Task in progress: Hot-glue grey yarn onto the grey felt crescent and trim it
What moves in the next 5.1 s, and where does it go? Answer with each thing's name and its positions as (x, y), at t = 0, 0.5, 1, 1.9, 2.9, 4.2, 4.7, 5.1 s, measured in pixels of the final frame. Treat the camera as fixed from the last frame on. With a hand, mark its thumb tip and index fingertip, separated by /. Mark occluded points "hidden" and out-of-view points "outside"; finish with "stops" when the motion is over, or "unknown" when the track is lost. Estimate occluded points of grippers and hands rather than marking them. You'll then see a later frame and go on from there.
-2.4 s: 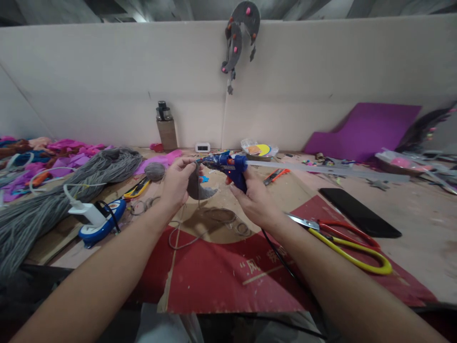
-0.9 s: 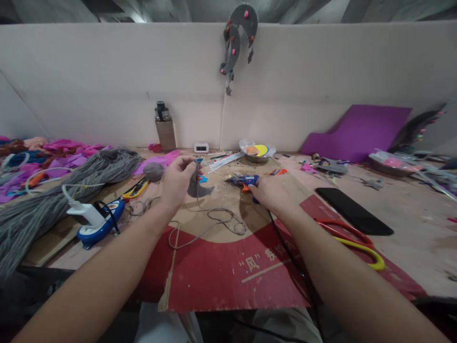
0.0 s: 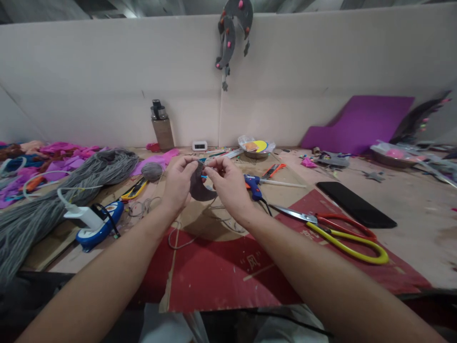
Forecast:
grey felt crescent: (198, 187) (197, 188) (198, 190) (198, 194) (214, 187) (170, 146) (196, 158) (209, 165)
grey yarn strand: (213, 212) (214, 212) (217, 211) (221, 213) (210, 219) (200, 220) (210, 208) (214, 211)
left hand: (200, 162)/(199, 161) (200, 160)/(196, 162) (202, 161)/(197, 164) (202, 163)/(204, 168) (210, 166)/(210, 167) (160, 142)/(159, 144) (195, 155)/(192, 155) (208, 164)/(206, 164)
right hand: (206, 168)/(207, 168) (207, 164)/(207, 172) (209, 161)/(209, 170) (208, 164)/(210, 170) (212, 162)/(215, 168) (222, 208)/(225, 221) (213, 175)/(216, 173) (214, 168)/(217, 167)

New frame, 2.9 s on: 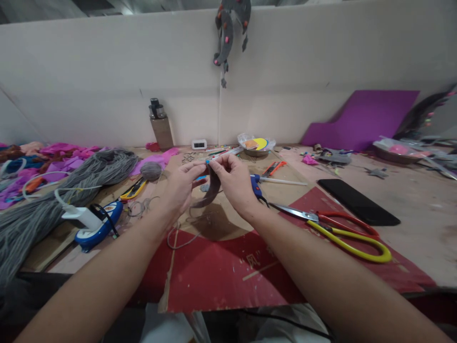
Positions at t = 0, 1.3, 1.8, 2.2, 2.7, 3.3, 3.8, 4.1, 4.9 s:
blue hot glue gun: (255, 181) (255, 181) (255, 181) (255, 181) (255, 181) (255, 181) (251, 169) (243, 148) (226, 159)
grey felt crescent: (213, 186) (167, 145) (194, 157) (207, 164) (197, 162) (193, 163) stops
grey yarn strand: (209, 218) (199, 219) (209, 207) (213, 210) (207, 212) (204, 212) stops
left hand: (208, 164)/(209, 165) (157, 141)/(156, 143) (193, 154)/(190, 153) (206, 163)/(204, 162) (195, 157)/(192, 158) (188, 155)/(186, 156) (186, 153)/(184, 155) (188, 155)/(187, 156) (192, 156)/(192, 155)
right hand: (210, 161)/(214, 167) (220, 207)/(223, 221) (212, 173)/(214, 171) (213, 166)/(215, 166) (217, 170)/(223, 175) (237, 165)/(243, 174) (248, 177)/(247, 176) (235, 169)/(235, 158) (225, 178)/(221, 170)

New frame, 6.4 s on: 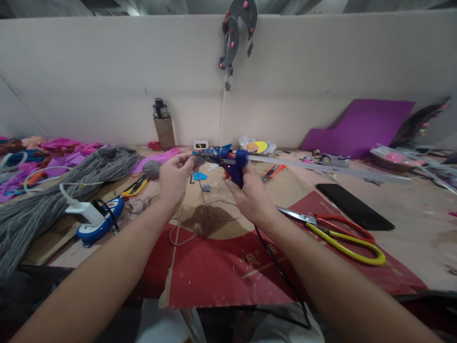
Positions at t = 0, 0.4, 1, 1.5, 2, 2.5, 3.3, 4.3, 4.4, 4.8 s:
blue hot glue gun: (232, 159) (233, 159) (238, 157) (246, 172) (263, 180) stops
grey felt crescent: (198, 160) (198, 160) (198, 159) (197, 159) (202, 163) (210, 166) (213, 171) (215, 177) stops
grey yarn strand: (206, 209) (206, 209) (205, 209) (205, 211) (208, 210) (211, 209) (215, 208) stops
right hand: (228, 178)/(224, 168) (228, 178)/(223, 168) (231, 177)/(229, 168) (247, 180)/(249, 181) (200, 166)/(210, 161) (216, 164)/(217, 166) (218, 164)/(215, 165) (216, 166)/(225, 171) (217, 166)/(226, 171) (215, 167)/(222, 173)

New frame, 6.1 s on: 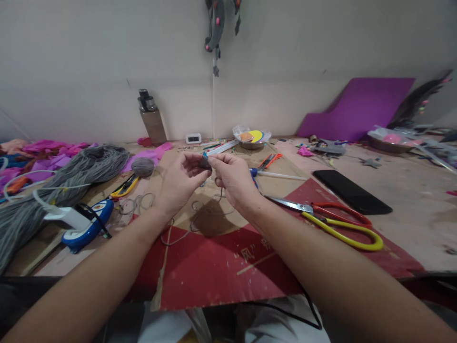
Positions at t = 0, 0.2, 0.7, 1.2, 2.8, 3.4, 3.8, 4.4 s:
blue hot glue gun: (253, 172) (253, 172) (253, 172) (253, 172) (253, 172) (253, 172) (242, 170) (224, 139)
grey felt crescent: (204, 163) (202, 164) (205, 166) (197, 185) (188, 183) (182, 177) (180, 178) (183, 180)
grey yarn strand: (207, 203) (207, 203) (205, 202) (202, 205) (197, 207) stops
left hand: (211, 172)/(201, 159) (211, 174)/(201, 159) (208, 165)/(200, 157) (199, 159)/(195, 157) (190, 158)/(186, 156) (181, 153)/(176, 151) (179, 151)/(174, 149) (183, 155)/(178, 156)
right hand: (208, 158)/(209, 160) (206, 159)/(206, 161) (206, 157)/(204, 160) (203, 160)/(198, 162) (201, 173)/(193, 174) (251, 159)/(251, 164) (242, 178)/(242, 179) (226, 170)/(223, 161)

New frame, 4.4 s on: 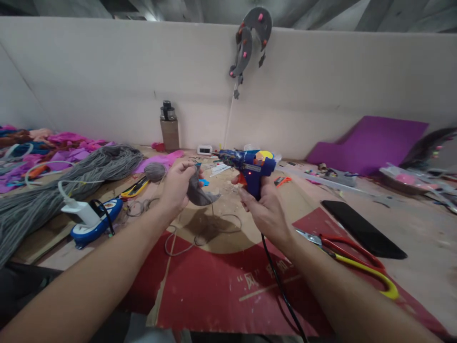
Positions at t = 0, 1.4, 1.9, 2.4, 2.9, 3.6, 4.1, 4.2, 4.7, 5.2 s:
blue hot glue gun: (251, 164) (235, 178) (237, 177) (246, 179) (265, 197) stops
grey felt crescent: (196, 191) (199, 194) (199, 194) (197, 193) (202, 178) (206, 193) (205, 197) (204, 197) (204, 199) (204, 201)
left hand: (199, 167)/(194, 167) (204, 170)/(199, 168) (203, 168)/(198, 167) (201, 168)/(194, 165) (205, 176)/(208, 171) (210, 175)/(209, 174) stops
right hand: (240, 188)/(238, 178) (232, 196)/(230, 191) (233, 196)/(231, 192) (242, 192)/(242, 191) (219, 172)/(221, 174) (218, 179)/(219, 177) (217, 180)/(213, 180) (217, 180)/(213, 179) (219, 180)/(215, 178) (219, 177)/(217, 178)

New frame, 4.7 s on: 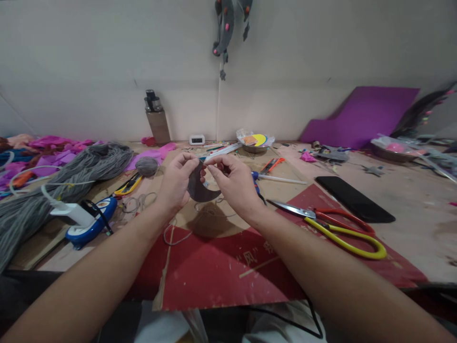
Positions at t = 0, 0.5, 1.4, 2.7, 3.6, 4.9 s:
grey felt crescent: (196, 188) (196, 189) (197, 194) (213, 178) (208, 174) (211, 176)
grey yarn strand: (205, 208) (205, 208) (219, 208) (207, 206) stops
left hand: (202, 160)/(195, 160) (203, 162)/(196, 163) (200, 163)/(201, 165) (218, 168)/(220, 168) (212, 162)/(207, 164) (217, 166)/(213, 168)
right hand: (210, 167)/(206, 166) (209, 164)/(208, 165) (209, 165)/(208, 160) (212, 165)/(213, 164) (214, 165)/(212, 165) (214, 163)/(220, 171)

